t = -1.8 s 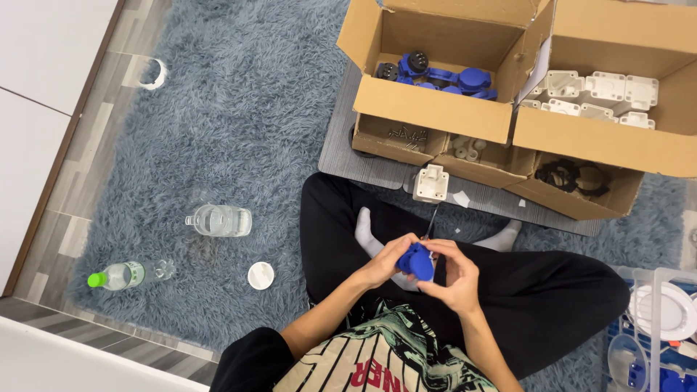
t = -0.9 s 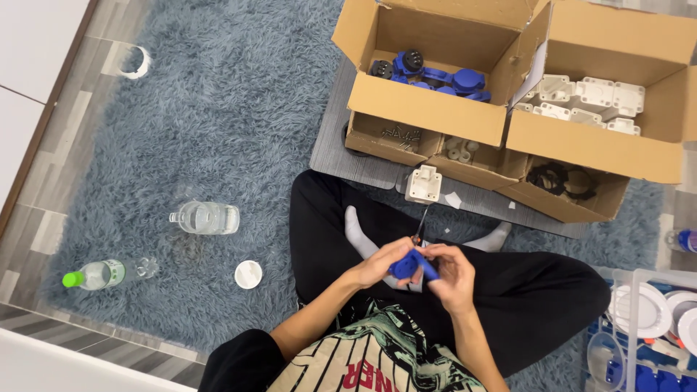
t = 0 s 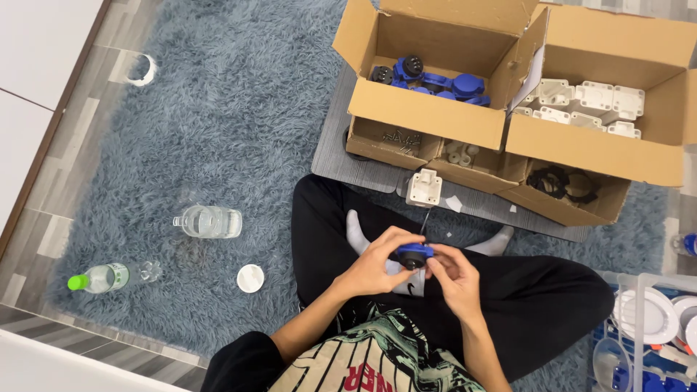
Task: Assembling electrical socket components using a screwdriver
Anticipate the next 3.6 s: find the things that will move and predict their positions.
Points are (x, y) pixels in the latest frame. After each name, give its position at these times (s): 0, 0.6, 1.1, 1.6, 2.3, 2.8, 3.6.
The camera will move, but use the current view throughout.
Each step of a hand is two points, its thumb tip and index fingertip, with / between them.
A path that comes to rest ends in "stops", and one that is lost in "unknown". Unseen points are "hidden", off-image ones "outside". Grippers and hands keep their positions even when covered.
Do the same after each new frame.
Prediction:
blue and black socket insert: (413, 255) (416, 255) (416, 251) (417, 249) (420, 250) (420, 251) (408, 46)
orange-handled screwdriver: (424, 226) (424, 226) (424, 226) (424, 226) (424, 226) (424, 226) (418, 251)
left hand: (415, 272)/(424, 237) (423, 272)/(423, 234) (414, 255)/(420, 235) (418, 267)/(417, 231) (418, 264)/(416, 225) (418, 264)/(422, 241) (421, 63)/(418, 28)
right hand: (432, 261)/(431, 244) (429, 264)/(433, 241) (429, 265)/(431, 248) (431, 258)/(430, 240) (430, 262)/(433, 246) (432, 259)/(431, 243) (397, 263)/(402, 246)

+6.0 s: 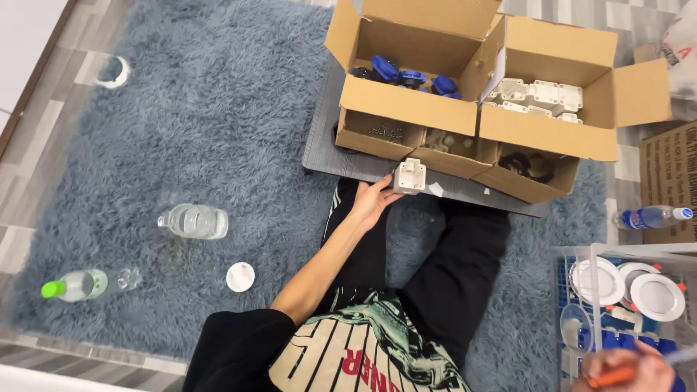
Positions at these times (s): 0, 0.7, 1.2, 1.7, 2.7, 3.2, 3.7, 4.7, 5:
orange-handled screwdriver: (643, 368) (461, 324) (580, 359) (488, 339) (504, 296) stops
white plastic socket housing: (409, 176) (409, 176) (409, 176) (409, 176) (409, 176) (400, 225) (403, 231) (403, 226) (403, 225)
small white paper scrap: (436, 189) (436, 189) (436, 189) (436, 189) (436, 189) (425, 233) (426, 233) (413, 219) (409, 215)
low gray table: (372, 168) (338, 225) (367, 235) stops
left hand: (391, 177)/(385, 172) (373, 226)/(373, 224) (311, 250)/(312, 244) (322, 252)/(326, 258) (372, 256)/(367, 246) (419, 249)/(396, 215) (411, 252)/(403, 218) (408, 245)/(403, 214) (406, 244)/(403, 210)
right hand: (634, 351)/(629, 341) (459, 337)/(455, 314) (568, 353)/(580, 362) (483, 349)/(490, 358) (541, 272)/(537, 274) (429, 244)/(436, 234) (425, 240)/(432, 232) (412, 219)/(410, 216) (411, 217)/(408, 211)

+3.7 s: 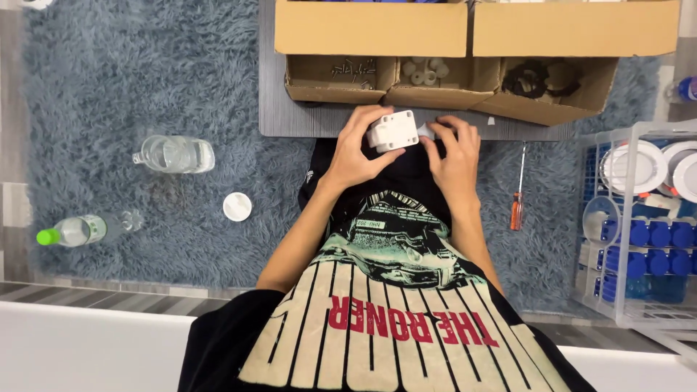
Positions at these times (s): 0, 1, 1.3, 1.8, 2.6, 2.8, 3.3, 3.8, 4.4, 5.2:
small white paper scrap: (426, 132) (400, 120) (391, 115) hidden hidden hidden hidden hidden hidden hidden
right hand: (421, 137)/(429, 126) (400, 110)/(398, 106) (399, 108)/(394, 99) (399, 107)/(394, 103) (404, 107)/(400, 105) (401, 109)/(395, 99) stops

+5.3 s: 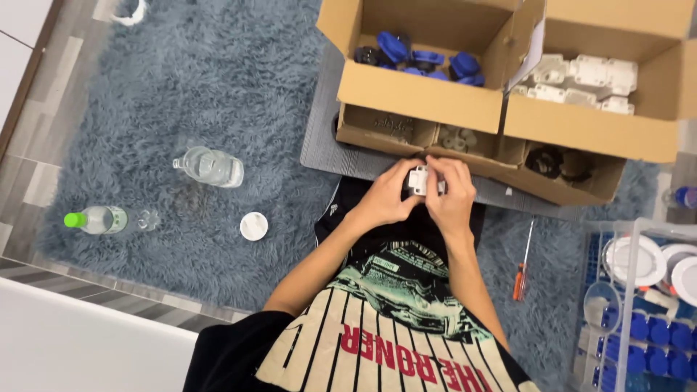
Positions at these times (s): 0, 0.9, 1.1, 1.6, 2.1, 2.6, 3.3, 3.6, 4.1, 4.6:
white plastic socket housing: (423, 181) (427, 181) (427, 182) (427, 181) (426, 180) (424, 186) (431, 207) stops
left hand: (423, 197)/(424, 162) (426, 200)/(424, 163) (427, 200)/(424, 163) (427, 200)/(425, 164) (426, 200)/(425, 163) (425, 206)/(423, 165) (429, 230)/(436, 185) (426, 240)/(432, 185) (422, 240)/(430, 182) (420, 229)/(427, 185)
right hand: (433, 168)/(429, 158) (444, 181)/(443, 170) (441, 186)/(437, 177) (439, 190)/(434, 183) (439, 190)/(433, 184) (460, 188)/(459, 184) (447, 215)/(438, 186) (441, 229)/(440, 193) (444, 221)/(455, 184) (439, 237)/(449, 195)

